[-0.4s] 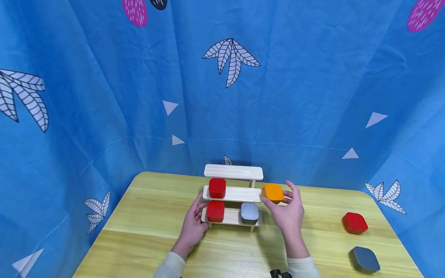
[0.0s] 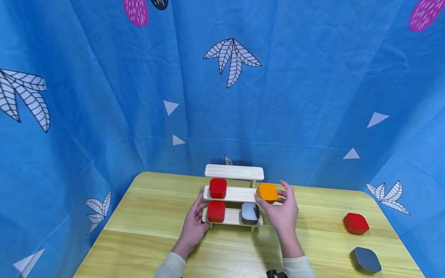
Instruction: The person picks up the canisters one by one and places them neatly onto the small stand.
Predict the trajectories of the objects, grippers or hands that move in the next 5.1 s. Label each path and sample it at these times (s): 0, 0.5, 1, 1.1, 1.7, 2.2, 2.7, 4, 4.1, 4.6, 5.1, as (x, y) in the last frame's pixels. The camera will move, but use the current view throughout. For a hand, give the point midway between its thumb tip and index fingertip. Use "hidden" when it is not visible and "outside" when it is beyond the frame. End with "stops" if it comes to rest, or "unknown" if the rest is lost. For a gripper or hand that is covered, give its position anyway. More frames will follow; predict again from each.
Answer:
orange square canister: (267, 193) (261, 192) (256, 191) (255, 191) (251, 191) stops
right hand: (270, 189) (264, 189) (259, 187) (259, 186) (254, 186) (253, 185) (253, 187) (268, 192) (270, 192) (277, 195) (282, 196)

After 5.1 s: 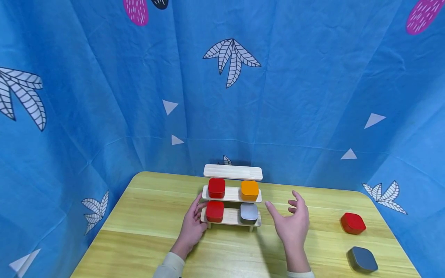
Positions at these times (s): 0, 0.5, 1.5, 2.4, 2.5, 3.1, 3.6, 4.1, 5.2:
right hand: (281, 196) (287, 198) (299, 205) (317, 215) (320, 216) (332, 225) (342, 230) (348, 237) (355, 250)

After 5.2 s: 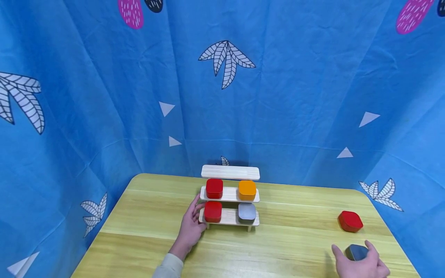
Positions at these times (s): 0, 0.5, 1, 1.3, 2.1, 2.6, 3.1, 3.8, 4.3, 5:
dark gray square canister: (357, 253) (357, 253) (360, 256) (360, 256) (360, 256) (359, 254) (355, 252) (346, 240) (340, 232) (330, 221)
right hand: (352, 247) (361, 255) (362, 256) (361, 256) (362, 255) (361, 251) (358, 246) (350, 232) (344, 223) (333, 211)

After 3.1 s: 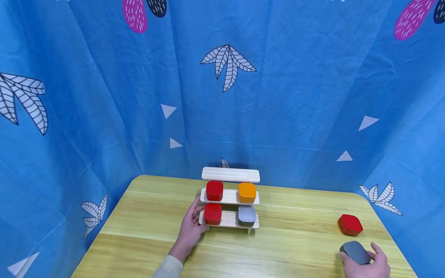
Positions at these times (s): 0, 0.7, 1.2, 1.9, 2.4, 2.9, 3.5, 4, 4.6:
dark gray square canister: (355, 253) (346, 240) (340, 232) (329, 220) (323, 212) (315, 207) (303, 200) (296, 195) (288, 192)
right hand: (358, 250) (350, 235) (343, 226) (333, 214) (327, 206) (318, 202) (306, 194) (299, 190) (291, 187)

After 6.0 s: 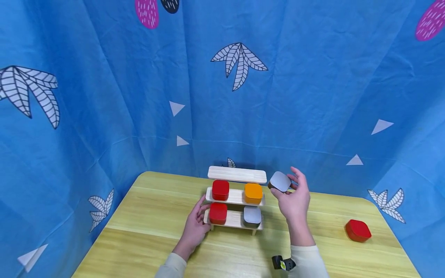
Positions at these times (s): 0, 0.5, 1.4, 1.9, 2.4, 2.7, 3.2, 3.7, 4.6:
dark gray square canister: (280, 183) (273, 179) (257, 174) (246, 171) (238, 171) (233, 171) (227, 170) (224, 170) (222, 168)
right hand: (282, 177) (277, 174) (259, 170) (248, 167) (241, 167) (235, 166) (230, 165) stops

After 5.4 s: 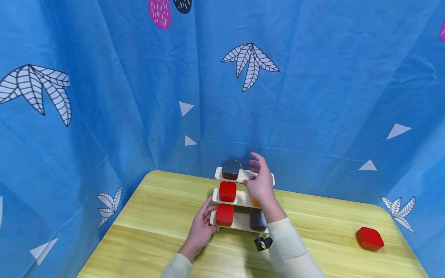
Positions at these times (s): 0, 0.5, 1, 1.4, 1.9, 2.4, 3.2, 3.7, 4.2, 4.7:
right hand: (248, 167) (257, 169) (264, 172) (268, 173) (273, 175) (278, 178) (287, 185) (294, 189) (301, 194) (309, 198)

